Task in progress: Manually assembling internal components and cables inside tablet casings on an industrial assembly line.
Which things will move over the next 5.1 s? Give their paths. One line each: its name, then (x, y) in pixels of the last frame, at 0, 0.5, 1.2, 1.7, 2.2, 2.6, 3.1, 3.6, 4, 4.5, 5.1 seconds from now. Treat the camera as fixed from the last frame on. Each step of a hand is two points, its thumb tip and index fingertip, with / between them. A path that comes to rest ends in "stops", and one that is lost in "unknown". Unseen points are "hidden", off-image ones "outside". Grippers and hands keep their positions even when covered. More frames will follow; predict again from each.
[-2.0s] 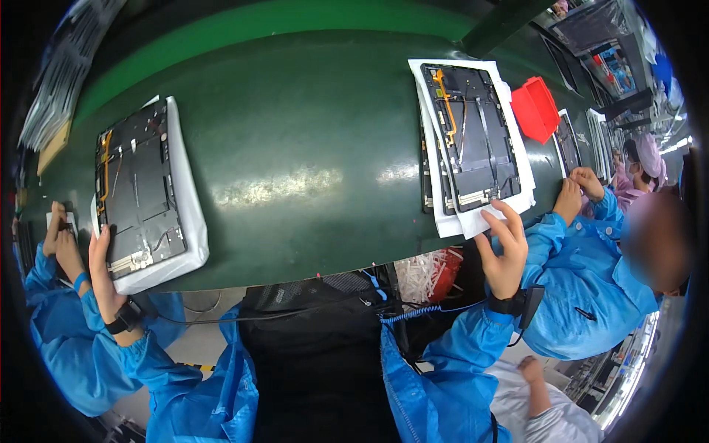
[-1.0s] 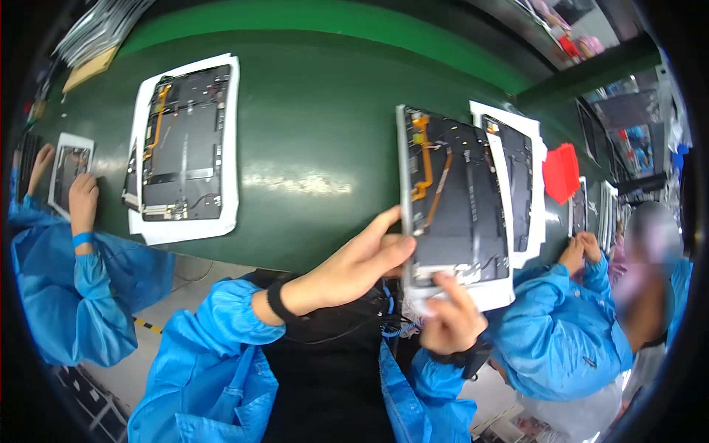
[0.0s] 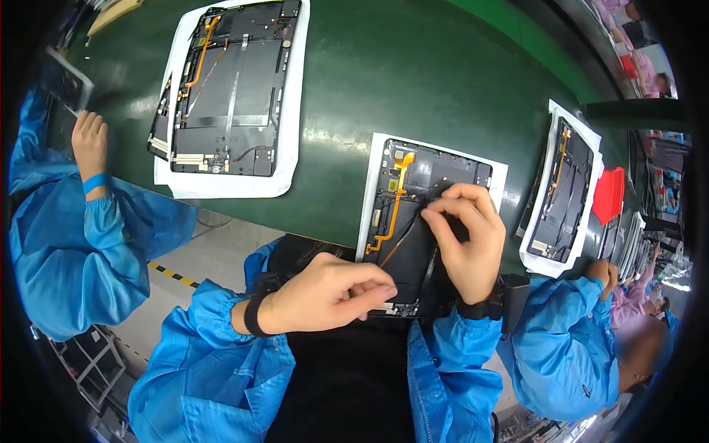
thin copper flex cable: (401, 239) (403, 259) (399, 252) (389, 260) (400, 260) (398, 253) (396, 246) (409, 233) (410, 232) (413, 226) hidden
left hand: (387, 295)/(386, 289) (397, 281)/(405, 280) (391, 284)/(396, 272) (370, 281)/(373, 274) (396, 282)/(395, 275) (403, 238)/(395, 221) (389, 230)/(407, 217) (365, 252)/(399, 245) (365, 252)/(397, 243) (369, 256)/(405, 234) (385, 255)/(422, 221)
right hand: (430, 213)/(436, 206) (404, 287)/(412, 271) (410, 270)/(411, 265) (500, 269)/(500, 265) (411, 281)/(417, 252) (415, 268)/(416, 257) (438, 214)/(443, 205) (433, 209)/(440, 205) stops

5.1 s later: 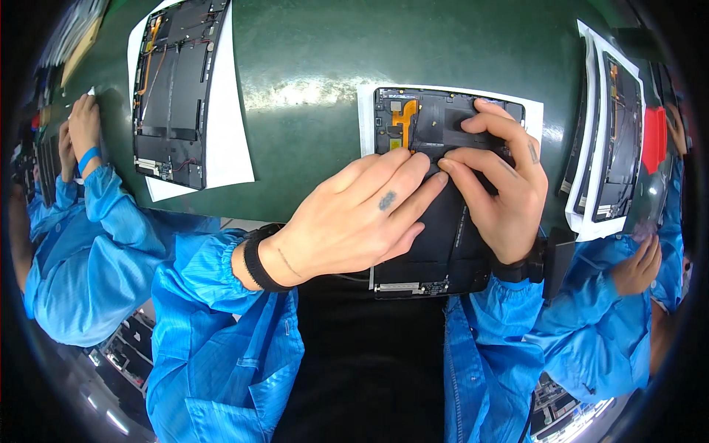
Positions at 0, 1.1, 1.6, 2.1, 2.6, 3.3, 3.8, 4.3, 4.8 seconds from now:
long black flex cable: (459, 230) (460, 280) (449, 267) (442, 266) (431, 329) (460, 331) (457, 228) (450, 216) (448, 216)
left hand: (401, 226)/(439, 182) (440, 327)/(453, 309) (438, 302)/(447, 293) (435, 301)/(443, 293) (397, 361)/(415, 363) (405, 305)/(423, 290) (381, 231)/(398, 180) (397, 281)/(432, 254) (394, 302)/(437, 275)
right hand: (451, 165)/(459, 156) (451, 334)/(459, 335) (453, 296)/(465, 292) (455, 284)/(465, 283) (541, 239)/(544, 237) (459, 314)/(460, 308) (482, 196)/(483, 181) (473, 162)/(478, 153) (470, 160)/(475, 149)

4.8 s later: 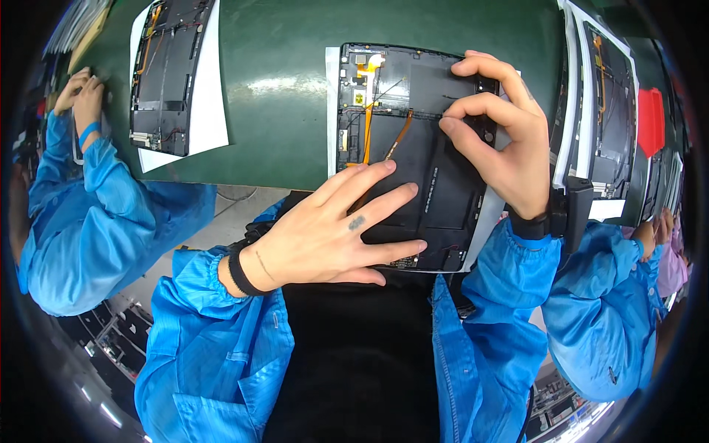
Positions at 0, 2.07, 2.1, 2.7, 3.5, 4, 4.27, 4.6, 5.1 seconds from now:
black tablet casing on white foam sheet: (412, 157) (412, 157) (412, 157) (412, 157) (409, 154) (393, 151) (265, 39) (218, 32) (218, 32)
long black flex cable: (431, 188) (426, 182) (426, 182) (429, 182) (211, 50) stops
left hand: (376, 282)/(421, 251) (387, 270)/(414, 229) (389, 268)/(414, 226) (397, 199)/(427, 154) (335, 239)/(325, 224) (311, 213)/(320, 197) (186, 100)/(205, 94) (137, 110)/(136, 88) (356, 202)/(372, 168)
right hand: (451, 127)/(456, 115) (444, 120)/(445, 108) (444, 121)/(446, 108) (447, 121)/(448, 109) (438, 111)/(443, 80) (536, 207)/(547, 203) (576, 225)/(592, 208) (579, 215)/(584, 194) (588, 207)/(582, 197)

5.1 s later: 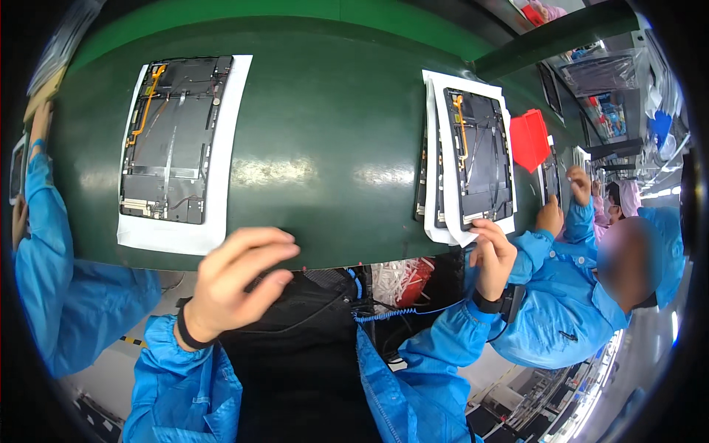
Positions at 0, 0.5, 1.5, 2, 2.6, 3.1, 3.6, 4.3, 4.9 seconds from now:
black tablet casing on white foam sheet: (481, 157) (495, 159) (321, 246) (325, 236) (317, 239) (321, 234) stops
thin copper flex cable: (473, 157) (473, 157) (297, 255) (290, 250) (292, 251) (292, 251) (297, 231) (294, 267) (288, 263)
left hand: (280, 272)/(286, 246) (326, 304)/(338, 283) (287, 280)/(267, 218) (323, 319)/(325, 299) (296, 271)/(289, 223) (283, 227)/(280, 206) (282, 257)/(278, 240) (303, 290)/(311, 279) (294, 294)/(300, 280)
right hand: (479, 236)/(472, 230) (507, 244)/(501, 236) (335, 222)/(337, 205) (321, 222)/(312, 202) (358, 206)/(348, 195) (356, 202)/(346, 175) (326, 215)/(327, 203) (315, 288)/(310, 275) (315, 281)/(311, 273)

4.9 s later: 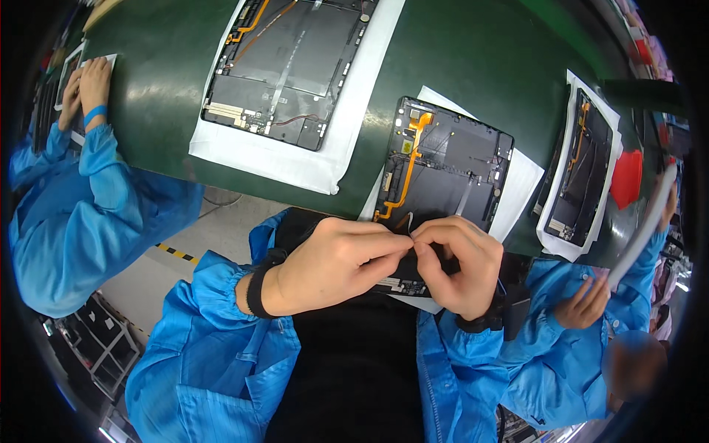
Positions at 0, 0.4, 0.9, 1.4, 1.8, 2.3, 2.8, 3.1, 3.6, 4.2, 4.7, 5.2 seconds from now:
thin copper flex cable: (408, 223) (400, 231) (410, 227) (420, 213) (428, 203) (437, 200) (446, 200) (448, 194) (454, 183) (446, 199) (437, 216) (437, 216)
long black flex cable: (465, 197) (465, 197) (465, 197) (465, 197) (465, 197) (465, 197) (465, 197) (465, 197) (465, 197) (465, 197) (465, 197) (465, 283)
left hand: (394, 256)/(406, 242) (378, 259)/(387, 249) (399, 254)/(399, 245) (386, 246)/(401, 218) (379, 245)/(402, 213) (383, 253)/(413, 228) (387, 252)/(422, 224) (391, 249)/(427, 216) (405, 240)/(439, 199) (413, 228)/(448, 181) (414, 279)/(444, 251) (436, 303)/(454, 287)
right hand: (421, 247)/(423, 239) (478, 230)/(478, 226) (475, 282)/(483, 260) (424, 227)/(430, 210) (455, 184)/(460, 172) (457, 184)/(465, 175) (462, 185)/(470, 175) (462, 184)/(468, 175) (459, 183)/(467, 174) (493, 192)/(501, 179) (490, 226)/(500, 222) (439, 306)/(464, 295)

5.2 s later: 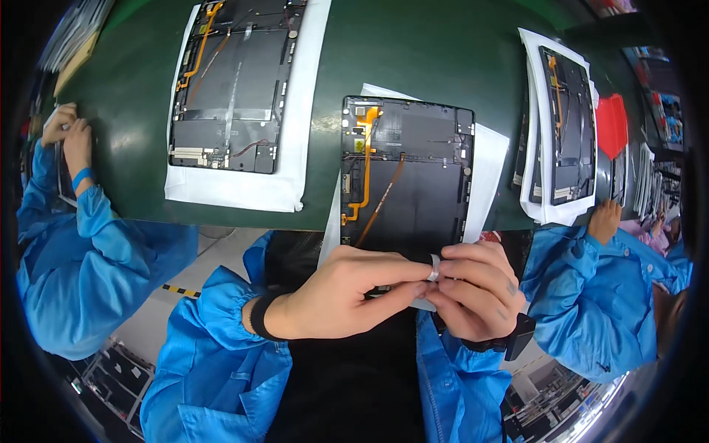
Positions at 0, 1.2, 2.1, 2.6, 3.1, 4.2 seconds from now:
long black flex cable: (434, 269) (428, 305) (443, 244) (424, 224) (416, 215) (413, 210)
left hand: (413, 292)/(429, 273) (390, 328)/(429, 314) (354, 227)/(361, 172) (381, 272)/(401, 244) (371, 279)/(402, 264) (372, 291)/(404, 263)
right hand: (418, 294)/(436, 281) (527, 261)/(527, 258) (463, 227)/(465, 214) (445, 180)/(451, 168) (435, 159)/(440, 149) (433, 152)/(436, 145)

